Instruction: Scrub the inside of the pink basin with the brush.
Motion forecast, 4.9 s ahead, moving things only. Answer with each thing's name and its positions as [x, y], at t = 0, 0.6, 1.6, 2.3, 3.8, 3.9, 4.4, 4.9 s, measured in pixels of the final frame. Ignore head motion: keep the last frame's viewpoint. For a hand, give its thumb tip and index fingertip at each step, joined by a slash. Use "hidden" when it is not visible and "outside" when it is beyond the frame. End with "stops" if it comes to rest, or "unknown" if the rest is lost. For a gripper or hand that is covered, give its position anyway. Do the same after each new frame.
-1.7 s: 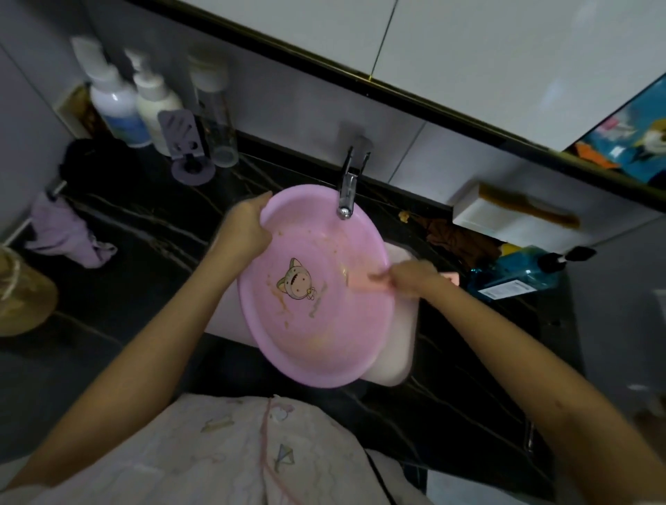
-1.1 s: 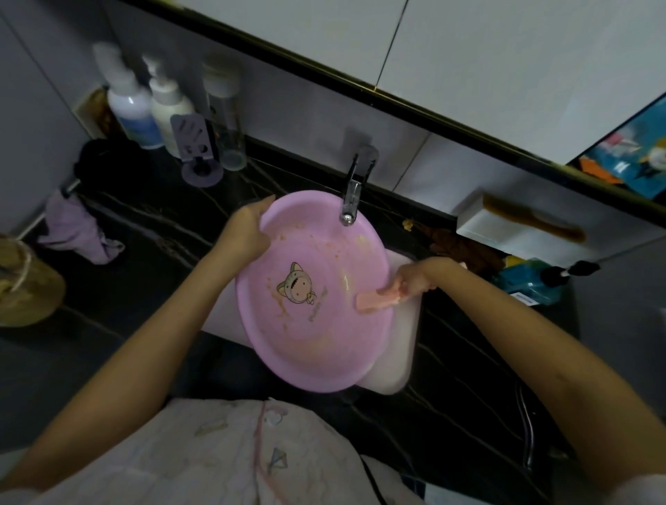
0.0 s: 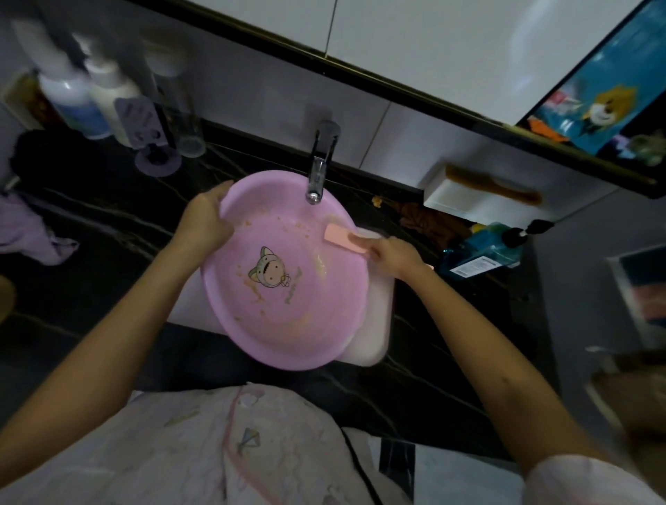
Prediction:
pink plastic basin: [286, 271] [287, 270] [288, 269] [288, 270] [266, 266] [267, 265] [283, 270] [277, 268]
peach scrub brush: [375, 251] [374, 313] [339, 354] [312, 346] [363, 302] [358, 303] [365, 265] [368, 258]
left hand: [227, 227]/[234, 181] [226, 229]/[243, 189] [223, 230]/[239, 192] [226, 233]/[237, 195] [217, 199]/[231, 155] [216, 209]/[216, 149] [220, 215]/[232, 166] [223, 201]/[238, 157]
right hand: [358, 247]/[357, 240] [364, 310]/[351, 298] [330, 349]/[320, 333] [302, 341]/[312, 355] [342, 295]/[342, 289] [337, 299]/[341, 301] [337, 254]/[352, 268] [344, 262]/[357, 263]

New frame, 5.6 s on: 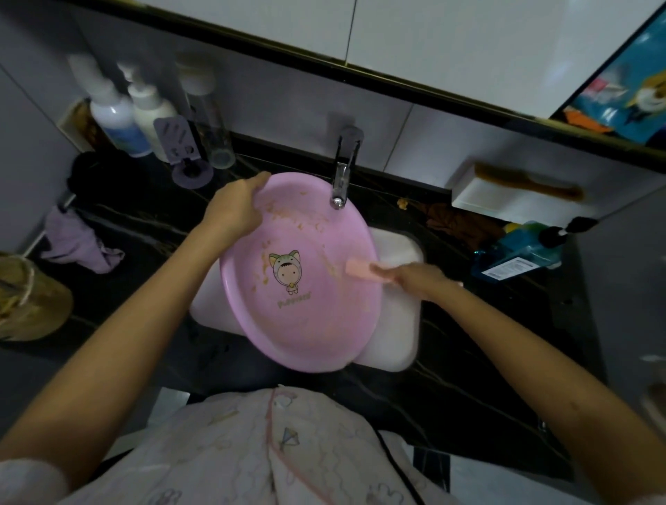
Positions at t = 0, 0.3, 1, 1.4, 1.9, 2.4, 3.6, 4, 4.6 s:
peach scrub brush: [400, 277] [387, 280] [376, 309] [374, 308] [363, 268] [355, 272] [392, 252] [379, 226] [395, 238]
right hand: [369, 267]/[390, 274] [372, 278]/[376, 256] [369, 293]/[394, 280] [366, 295]/[393, 285] [354, 260]/[379, 245] [358, 248]/[366, 254] [368, 257]/[382, 257] [369, 230]/[363, 224] [391, 238]/[373, 235]

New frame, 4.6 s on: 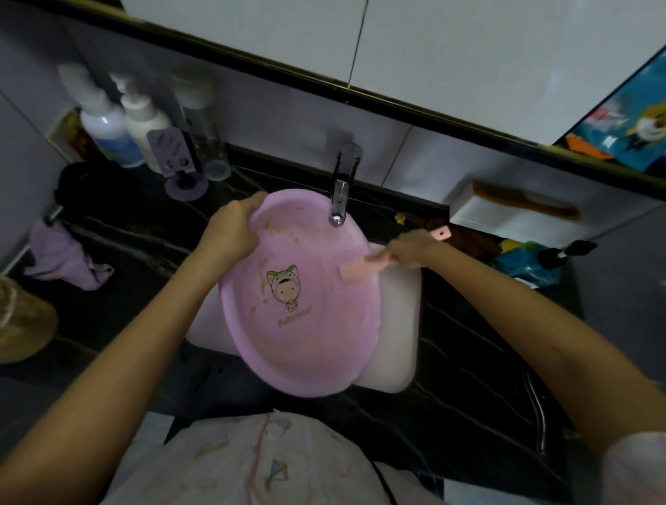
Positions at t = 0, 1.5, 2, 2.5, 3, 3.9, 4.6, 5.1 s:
peach scrub brush: [393, 254] [378, 348] [359, 389] [312, 394] [399, 287] [374, 270] [374, 263] [372, 222]
left hand: [247, 231]/[268, 192] [248, 230]/[264, 193] [249, 230]/[256, 189] [250, 230]/[263, 195] [251, 234]/[270, 203] [264, 214]/[286, 187] [271, 212]/[295, 187] [268, 213]/[291, 182]
right hand: [390, 255]/[371, 251] [365, 347]/[355, 329] [345, 381]/[333, 355] [300, 386]/[290, 361] [384, 289]/[380, 268] [347, 275]/[366, 275] [344, 259]/[368, 262] [369, 226]/[347, 218]

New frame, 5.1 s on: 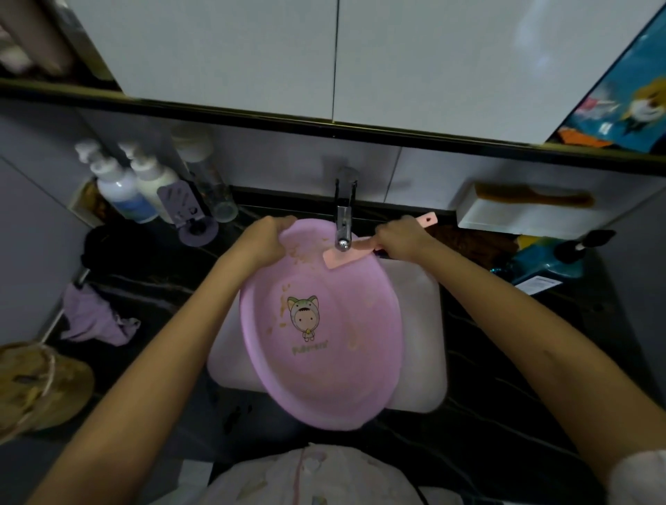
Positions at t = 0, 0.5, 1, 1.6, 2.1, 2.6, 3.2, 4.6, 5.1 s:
pink plastic basin: [321, 323] [321, 322] [324, 323] [349, 328] [315, 323] [318, 327] [318, 321] stops
peach scrub brush: [379, 241] [406, 286] [393, 371] [403, 372] [411, 361] [407, 350] [386, 359] [369, 246] [389, 290]
left hand: [276, 248]/[294, 215] [279, 249]/[297, 215] [282, 251]/[297, 213] [298, 352]/[271, 330] [249, 295]/[245, 261] [264, 341]/[230, 309] [261, 254]/[272, 221] [260, 259]/[274, 214] [259, 260]/[273, 217]
right hand: [376, 244]/[354, 240] [381, 291]/[404, 295] [409, 370]/[376, 370] [394, 365]/[394, 363] [396, 363]/[394, 321] [396, 347]/[406, 358] [374, 362]/[371, 362] [369, 250]/[344, 243] [367, 298]/[388, 293]

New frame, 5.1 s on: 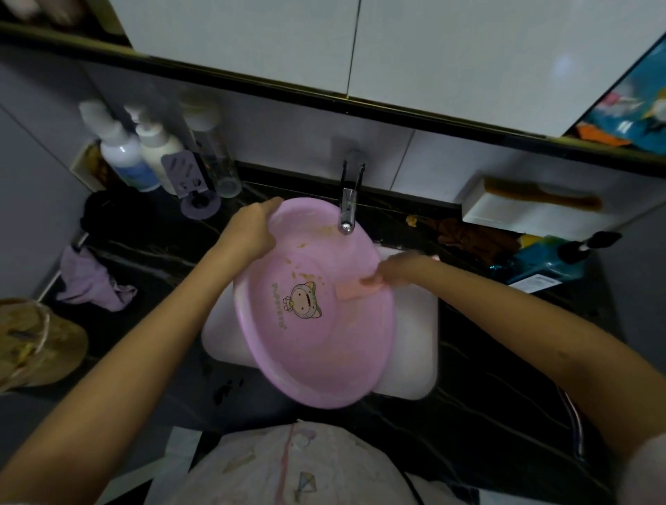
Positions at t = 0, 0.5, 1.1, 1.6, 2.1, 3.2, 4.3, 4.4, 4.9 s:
peach scrub brush: [387, 278] [370, 237] [368, 247] [374, 251] [391, 304] [311, 293] [278, 318] [319, 318] [275, 331]
left hand: [260, 237]/[277, 195] [261, 234]/[279, 192] [259, 236]/[276, 196] [257, 236]/[276, 197] [256, 236]/[277, 200] [247, 249]/[273, 213] [252, 257]/[271, 218] stops
right hand: [365, 284]/[386, 281] [374, 245]/[358, 223] [363, 255]/[347, 237] [365, 267]/[353, 243] [380, 312]/[365, 291] [309, 293]/[320, 266] [273, 315]/[290, 286] [308, 313]/[331, 290] [272, 325]/[286, 296]

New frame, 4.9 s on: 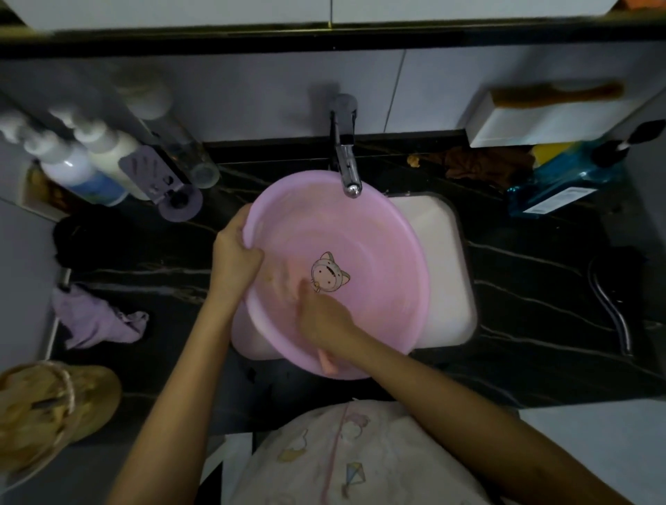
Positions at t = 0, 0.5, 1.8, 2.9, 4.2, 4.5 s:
peach scrub brush: [307, 315] [304, 313] [361, 303] [368, 277] [339, 280] [413, 251]
left hand: [259, 253]/[266, 204] [258, 259]/[258, 215] [265, 258]/[261, 213] [268, 260]/[267, 211] [266, 266]/[264, 213] [259, 274]/[254, 220]
right hand: [303, 311]/[306, 277] [297, 312]/[287, 283] [353, 301]/[367, 272] [356, 278]/[368, 247] [330, 285]/[316, 250] [389, 256]/[384, 241]

